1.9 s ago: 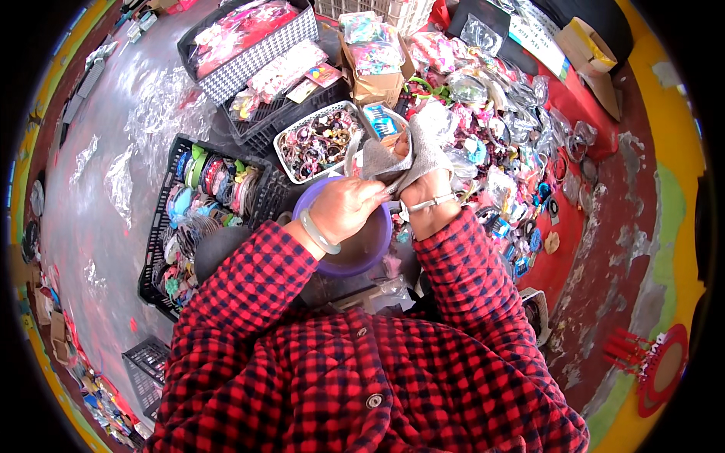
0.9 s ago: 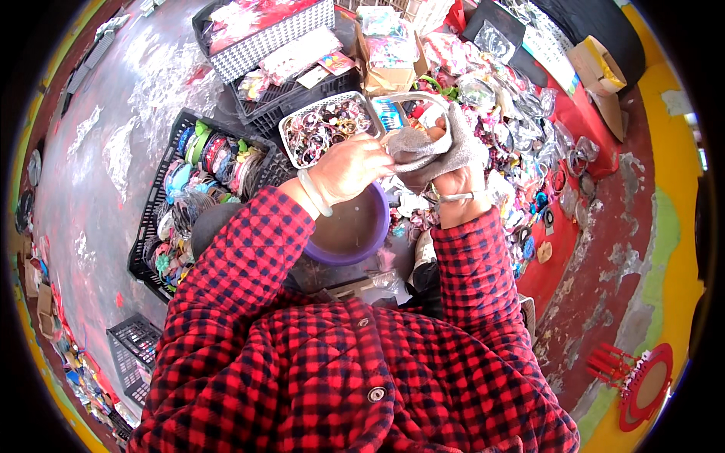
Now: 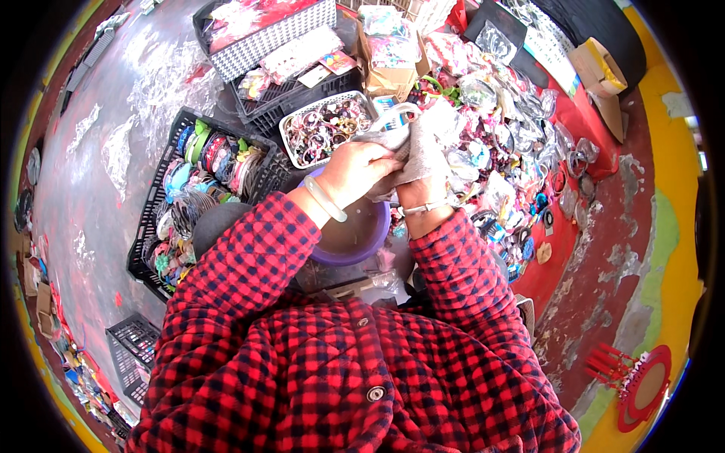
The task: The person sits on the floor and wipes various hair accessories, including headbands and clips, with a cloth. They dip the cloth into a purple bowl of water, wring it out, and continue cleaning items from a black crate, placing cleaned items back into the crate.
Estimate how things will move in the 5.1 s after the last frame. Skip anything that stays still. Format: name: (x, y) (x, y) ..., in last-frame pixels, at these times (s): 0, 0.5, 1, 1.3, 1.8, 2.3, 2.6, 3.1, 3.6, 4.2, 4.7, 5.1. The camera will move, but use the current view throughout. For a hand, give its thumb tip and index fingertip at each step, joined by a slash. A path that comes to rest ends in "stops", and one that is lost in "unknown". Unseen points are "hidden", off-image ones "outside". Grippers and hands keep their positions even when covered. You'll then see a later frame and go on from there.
grey cloth: (416, 147) (429, 152) (417, 143) (412, 145) (377, 163) (376, 173) (375, 175) (387, 161) (405, 161) (429, 147) stops
translucent white headband: (393, 122) (411, 135) (396, 114) (405, 113) (346, 130) (330, 122) (323, 117) (298, 107) (383, 113) (403, 126) (402, 126) (380, 118)
left hand: (396, 166)/(393, 160) (396, 179)/(399, 173) (389, 157)/(397, 152) (374, 127)/(371, 138) (340, 113)/(359, 122) (323, 96)/(335, 102) (313, 89)/(325, 98) (253, 75)/(265, 79) (381, 148)/(386, 151) (386, 170)/(394, 163) (372, 182)/(381, 170) (382, 178)/(384, 171)
right hand: (425, 116)/(408, 110) (457, 118)/(441, 121) (421, 112)/(398, 116) (428, 99)/(408, 103) (349, 141)/(348, 139) (353, 160)/(351, 150) (349, 165)/(346, 153) (373, 145)/(372, 133) (389, 127)/(374, 144) (445, 110)/(414, 112) (452, 112)/(425, 102) (441, 119)/(421, 107)

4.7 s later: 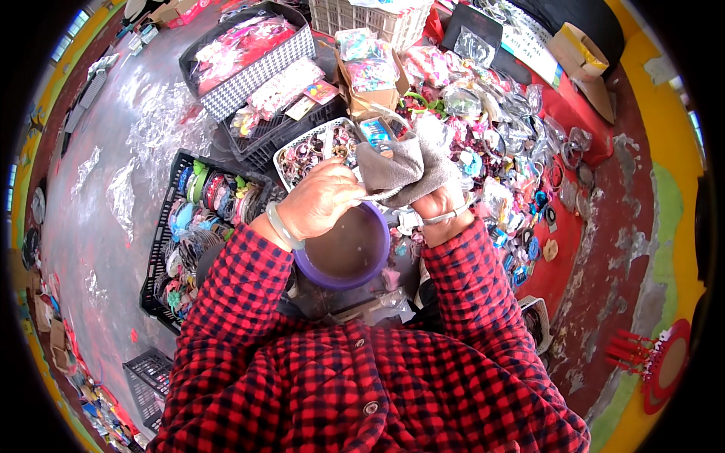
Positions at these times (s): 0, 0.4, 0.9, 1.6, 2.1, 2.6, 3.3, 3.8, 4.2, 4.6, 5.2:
grey cloth: (408, 170) (403, 170) (416, 164) (388, 172) (404, 168) (468, 132) (386, 191) (410, 189) (455, 164) (433, 147) (391, 196)
translucent white headband: (379, 149) (358, 145) (358, 151) (358, 145) (363, 149) (335, 157) (340, 189) (340, 197) (306, 149) (330, 160) (343, 186)
left hand: (357, 208)/(364, 195) (367, 203)/(368, 195) (349, 199)/(360, 192) (310, 135)/(330, 146) (315, 138)/(334, 150) (318, 153)/(329, 161) (340, 204)/(337, 203) (324, 209)/(325, 208) (263, 156)/(277, 160) (310, 156)/(320, 164) (351, 193)/(346, 207)
right hand: (424, 129)/(397, 123) (415, 137)/(394, 129) (432, 125)/(414, 134) (422, 130)/(398, 142) (431, 132)/(410, 144) (472, 104)/(461, 103) (350, 189)/(351, 178) (377, 181)/(375, 172) (475, 121)/(458, 123) (408, 130)/(411, 119) (357, 192)/(360, 186)

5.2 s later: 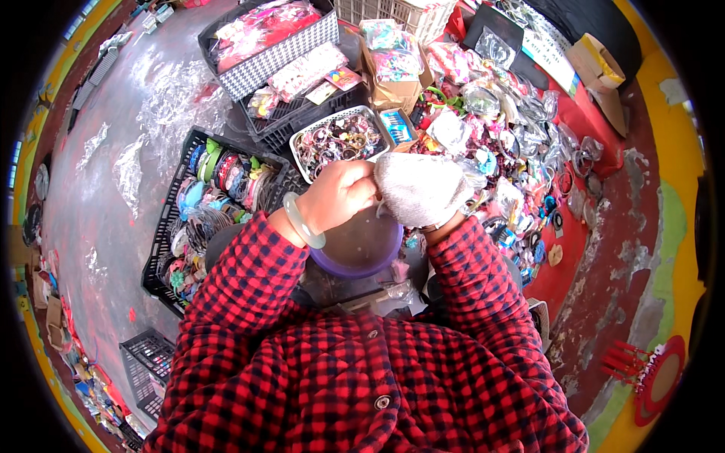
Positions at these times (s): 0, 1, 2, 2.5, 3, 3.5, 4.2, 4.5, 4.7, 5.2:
grey cloth: (419, 187) (420, 163) (441, 167) (414, 178) (447, 164) (441, 164) (448, 156) (441, 161) (438, 163) (422, 164)
translucent white headband: (374, 172) (364, 114) (399, 149) (393, 137) (420, 139) (409, 143) (415, 143) (413, 149) (405, 146) (409, 127)
left hand: (382, 181)/(375, 194) (359, 149)/(369, 141) (401, 199)/(404, 193) (401, 175)/(392, 170) (394, 187)/(393, 179) (404, 193)/(405, 191) (392, 183)/(394, 179) (398, 189)/(399, 188) (401, 188)/(399, 188) (393, 160)/(390, 167)
right hand: (386, 180)/(389, 174) (407, 145)/(408, 132) (449, 121)/(428, 125) (420, 132)/(391, 128) (462, 125)/(436, 119) (453, 122)/(424, 124) (464, 120)/(434, 117) (462, 125)/(438, 121) (452, 123)/(427, 125) (436, 118)/(406, 130)

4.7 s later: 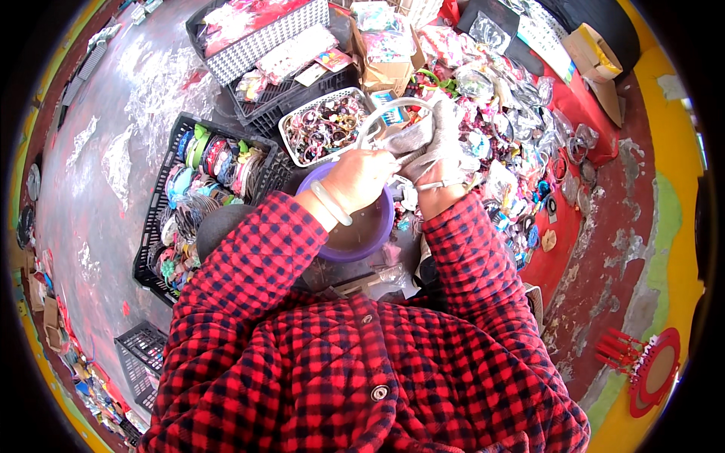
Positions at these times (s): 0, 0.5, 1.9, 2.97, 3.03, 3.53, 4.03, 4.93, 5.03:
grey cloth: (431, 143) (414, 142) (389, 173) (407, 161) (409, 160) (424, 145) (411, 159) (423, 154) (428, 154)
translucent white headband: (397, 125) (400, 105) (340, 103) (347, 177) (347, 177) (360, 145) (359, 177) (364, 174) (363, 171)
left hand: (392, 168)/(390, 167) (384, 138)/(381, 146) (295, 85)/(306, 97) (359, 136)/(355, 162) (358, 134)/(354, 161) (342, 124)/(349, 160) (369, 139)/(364, 175) (364, 142)/(362, 169) (355, 141)/(349, 168)
right hand: (445, 102)/(419, 104) (429, 95)/(397, 107) (357, 177)/(343, 170) (376, 166)/(376, 157) (379, 163)/(379, 154) (384, 153)/(384, 137) (376, 166)/(375, 158) (388, 151)/(389, 142) (397, 148)/(396, 137)

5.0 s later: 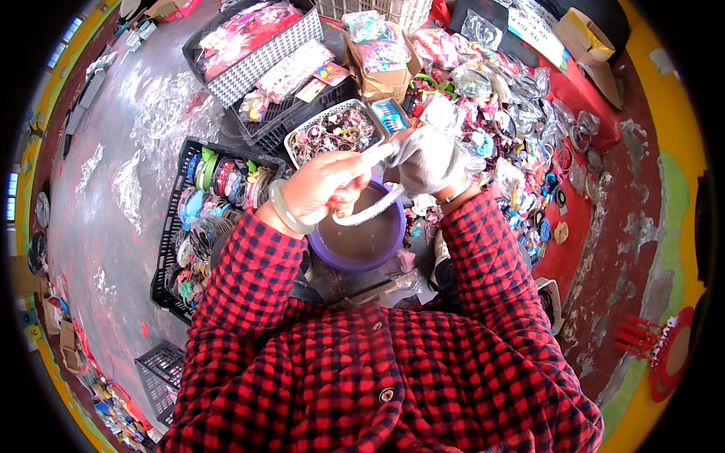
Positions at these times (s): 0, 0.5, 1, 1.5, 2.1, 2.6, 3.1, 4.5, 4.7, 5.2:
grey cloth: (432, 160) (412, 143) (402, 174) (401, 172) (419, 149) (444, 135) (389, 178) (402, 162) (408, 164) (436, 152)
translucent white headband: (369, 183) (325, 113) (415, 124) (404, 120) (399, 130) (357, 105) (363, 115) (373, 114) (385, 121) (389, 144)
left hand: (359, 155)/(355, 182) (259, 113)/(279, 138) (393, 167)/(391, 147) (384, 163)/(395, 167) (364, 151)/(359, 183) (316, 116)/(325, 152) (324, 116)/(331, 133) (381, 159)/(382, 163) (391, 166)/(386, 168) (391, 199)/(387, 196)
right hand: (401, 157)/(400, 146) (419, 106)/(387, 120) (390, 137)/(379, 135) (386, 150)/(378, 145) (384, 138)/(392, 130) (446, 102)/(434, 103) (363, 174)/(360, 163) (400, 113)/(374, 120) (412, 123)/(379, 120) (451, 113)/(427, 113)

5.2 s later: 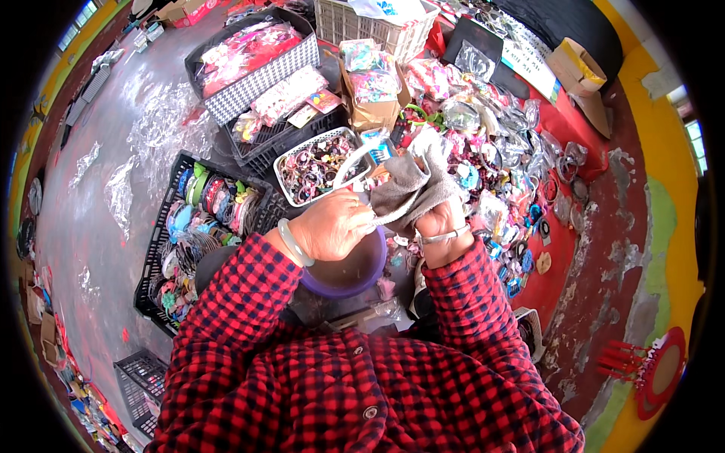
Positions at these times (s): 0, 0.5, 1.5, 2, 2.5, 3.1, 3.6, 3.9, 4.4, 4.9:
grey cloth: (413, 187) (402, 191) (383, 188) (362, 198) (358, 208) (372, 210) (366, 216) (366, 220) (365, 222) (415, 180)
translucent white headband: (368, 178) (364, 177) (334, 164) (337, 163) (317, 161) (341, 157) (332, 156) (326, 162) (331, 157) (313, 150)
left hand: (368, 230)/(364, 228) (374, 222)/(363, 221) (328, 159)/(349, 159) (332, 159)/(347, 161) (311, 147)/(327, 156) (323, 156)/(344, 168) (294, 138)/(307, 157) (286, 135)/(312, 151) (287, 135)/(298, 154) (231, 125)/(247, 145)
right hand: (430, 149)/(406, 149) (428, 151)/(408, 160) (379, 145)/(364, 153) (339, 199)/(345, 176) (333, 199)/(331, 171) (341, 205)/(339, 187) (336, 214)/(330, 202) (338, 219)/(328, 207) (334, 221)/(324, 207) (387, 199)/(402, 160)

